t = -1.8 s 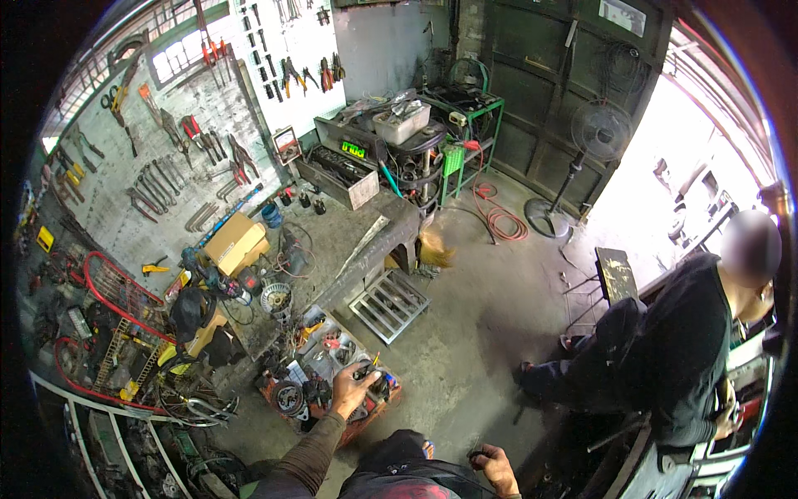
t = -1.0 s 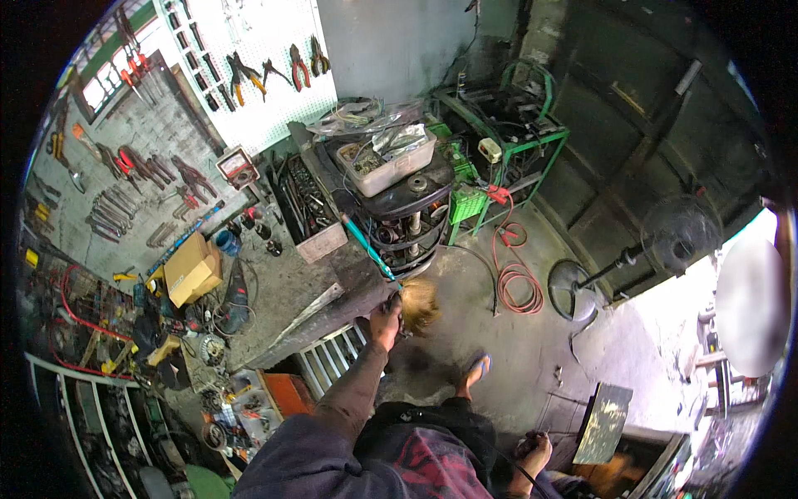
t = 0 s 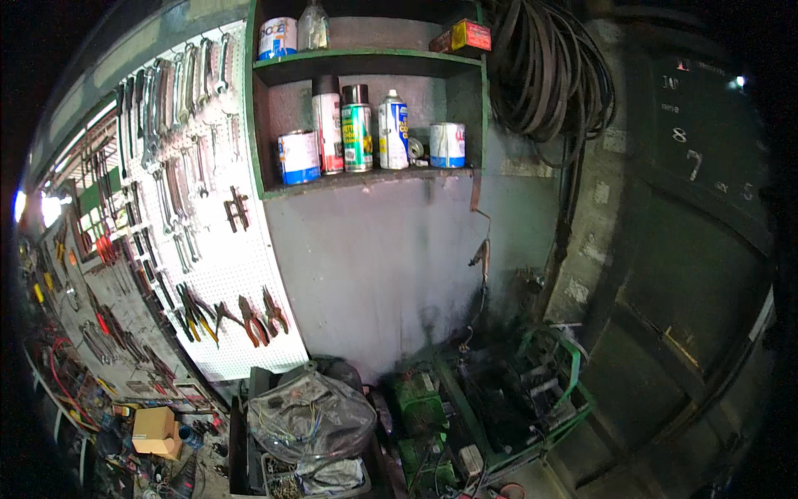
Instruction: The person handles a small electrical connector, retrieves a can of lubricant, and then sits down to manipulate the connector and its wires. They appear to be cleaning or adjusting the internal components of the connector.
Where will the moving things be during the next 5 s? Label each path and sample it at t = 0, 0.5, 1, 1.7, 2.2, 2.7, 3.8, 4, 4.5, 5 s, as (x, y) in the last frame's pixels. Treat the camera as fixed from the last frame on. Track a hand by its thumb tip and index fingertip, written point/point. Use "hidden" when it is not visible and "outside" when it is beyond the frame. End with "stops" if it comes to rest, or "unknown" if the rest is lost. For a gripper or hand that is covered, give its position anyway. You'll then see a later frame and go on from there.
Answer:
white and blue paint can: (448, 145) (448, 145) (448, 145) (448, 145) (446, 146) (428, 116) (323, 331) (295, 361) (302, 347) (385, 244)
thin metal pick: hidden (547, 373) hidden hidden hidden hidden hidden hidden (449, 116) (488, 141)
left hand: outside outside (203, 481)/(192, 459) (443, 232)/(433, 221) (465, 139)/(436, 150) (446, 112)/(411, 129) (335, 349)/(299, 333) (303, 375)/(263, 367) (310, 355)/(286, 345) (408, 258)/(379, 242)
right hand: (529, 493)/(517, 497) (552, 394)/(542, 393) (603, 434)/(595, 436) (584, 443)/(575, 443) (546, 418)/(541, 415) (550, 397)/(550, 388) (466, 147)/(459, 142) (460, 146)/(452, 139) (455, 118)/(450, 105) (467, 121)/(472, 117)

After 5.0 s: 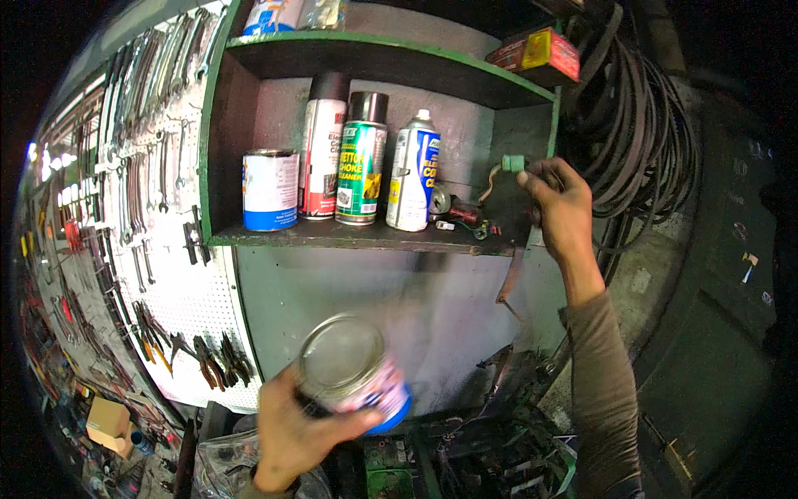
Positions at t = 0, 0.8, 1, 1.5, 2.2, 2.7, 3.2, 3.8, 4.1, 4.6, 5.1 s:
white and blue paint can: (355, 374) (474, 187) (441, 193) (372, 291) (460, 213) (486, 204) stops
blue and white spray can: (413, 172) (413, 172) (413, 172) (413, 172) (413, 172) (413, 172) (413, 172) (413, 172) (413, 172) (415, 164) (446, 136)
small green connector: (512, 163) (631, 312) (599, 239) hidden hidden hidden hidden hidden hidden hidden hidden
thin metal pick: (542, 212) (642, 363) (601, 296) (493, 175) hidden hidden hidden hidden hidden hidden hidden
left hand: (388, 411)/(350, 359) (494, 187)/(453, 191) (469, 196)/(418, 196) (402, 310)/(355, 286) (508, 221)/(455, 206) (508, 212)/(465, 200) outside unknown
right hand: (522, 177)/(529, 172) (632, 333)/(658, 299) (600, 259)/(610, 238) (497, 185)/(491, 168) (559, 270)/(552, 249) (559, 487)/(559, 472) outside outside (413, 315)/(423, 308) (397, 162)/(436, 153) (426, 138)/(460, 131)

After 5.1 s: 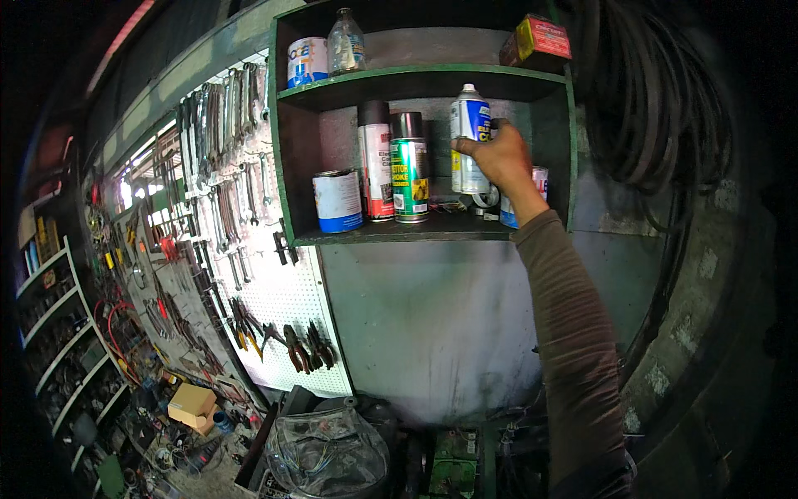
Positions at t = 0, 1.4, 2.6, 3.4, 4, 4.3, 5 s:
right hand: (452, 145)/(487, 131) outside unknown

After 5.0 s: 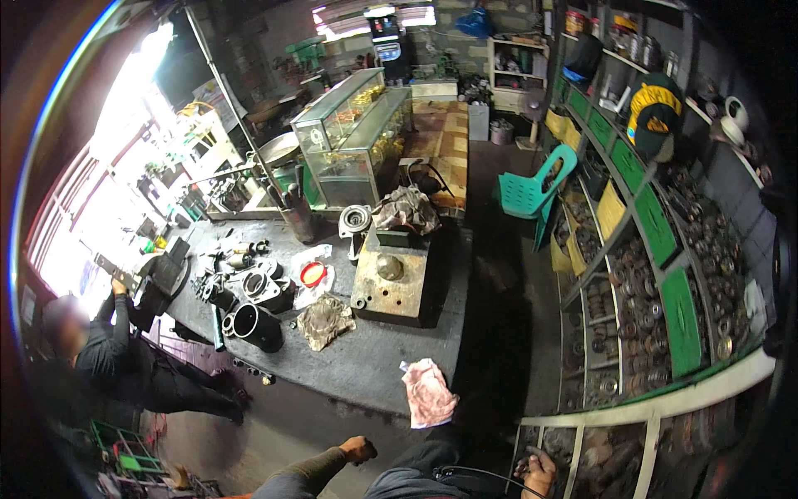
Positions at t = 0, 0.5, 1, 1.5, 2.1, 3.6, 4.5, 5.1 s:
dark connector with coloured wires: hidden hidden hidden hidden hidden (417, 164) outside outside
glass display case lid: (339, 96) (339, 96) (339, 96) (342, 83) (330, 69) (348, 85) hidden hidden
left hand: (370, 455)/(373, 456) (367, 480)/(366, 482) (254, 332)/(250, 330) (321, 122)/(308, 119) (292, 92)/(286, 96) (386, 165)/(381, 175) outside outside
right hand: (529, 455)/(523, 450) (538, 323)/(528, 321) (501, 204)/(496, 206) (467, 139)/(465, 146) (324, 102)/(315, 109) (458, 177)/(450, 170) (357, 480)/(354, 477) (291, 490)/(294, 488)

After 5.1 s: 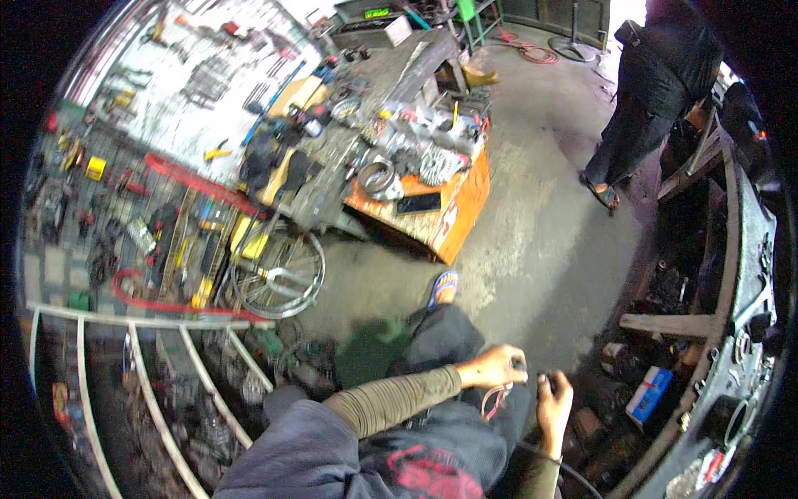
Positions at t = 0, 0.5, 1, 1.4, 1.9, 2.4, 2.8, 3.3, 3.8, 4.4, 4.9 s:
dark connector with coloured wires: (516, 366) (505, 335) (458, 413) (430, 428) (386, 450) (378, 450) (373, 449) (373, 448) (380, 446) (389, 443) (382, 434)
small black plug: hidden hidden hidden (435, 419) (396, 445) (391, 450) (388, 448) (388, 447) (393, 442) (398, 440) hidden
small white connector insert: hidden hidden hidden hidden (401, 440) (383, 427) (374, 421) (374, 421) (383, 426) hidden hidden
left hand: (525, 377)/(522, 372) (501, 340)/(503, 335) (454, 421)/(462, 418) (421, 428)/(429, 429) (383, 449)/(390, 452) (374, 446)/(378, 452) (370, 443)/(373, 451) (370, 442)/(374, 451) (377, 442)/(381, 447) (381, 441)/(386, 443) (377, 432)/(381, 435)
right hand: (544, 377)/(545, 379) (501, 354)/(502, 348) (440, 440)/(453, 439) (417, 455)/(430, 450) (369, 456)/(374, 452) (367, 453)/(365, 458) (365, 448)/(365, 456) (366, 446)/(366, 453) (373, 443)/(373, 449) (379, 442)/(382, 452) (381, 441)/(382, 447)

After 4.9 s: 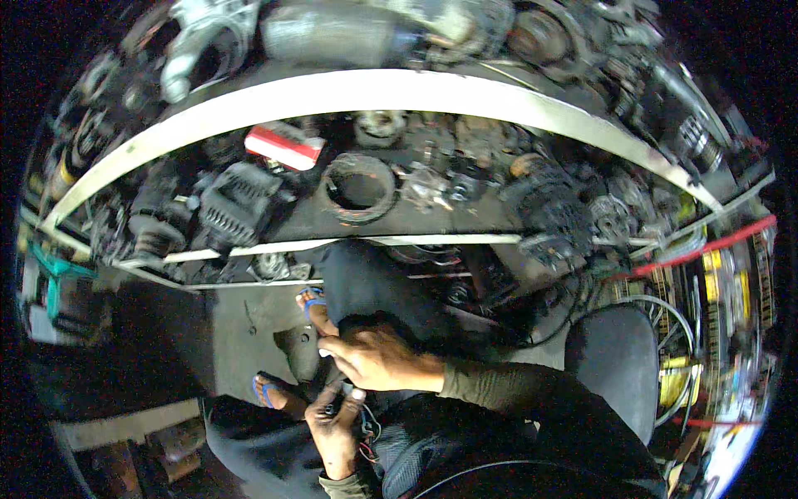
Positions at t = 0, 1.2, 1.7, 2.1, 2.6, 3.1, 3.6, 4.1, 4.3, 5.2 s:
dark connector with coloured wires: (348, 390) (358, 414) (346, 402) (358, 408) (360, 385) (359, 369) (355, 412) (367, 414) stops
small black plug: hidden (330, 424) (320, 417) (325, 420) (342, 403) (333, 414) (324, 426) (334, 425) stops
thin metal pick: hidden (443, 230) (417, 270) (394, 305) (363, 351) (359, 376) (354, 404) (351, 417) (352, 420) (351, 432)
left hand: (359, 392)/(349, 377) (360, 443)/(364, 396) (355, 427)/(344, 390) (370, 428)/(347, 394) (374, 398)/(348, 384) (369, 385)/(340, 374) (366, 433)/(349, 397) (376, 435)/(359, 397) (375, 435)/(360, 398) (378, 437)/(360, 406)
right hand: (338, 359)/(327, 347) (420, 238)/(420, 227) (372, 383)/(368, 362) (374, 395)/(377, 370) (369, 356)/(368, 346) (361, 354)/(357, 348) (363, 411)/(360, 395) (372, 418)/(348, 413) (371, 418)/(347, 415) (372, 430)/(342, 431)

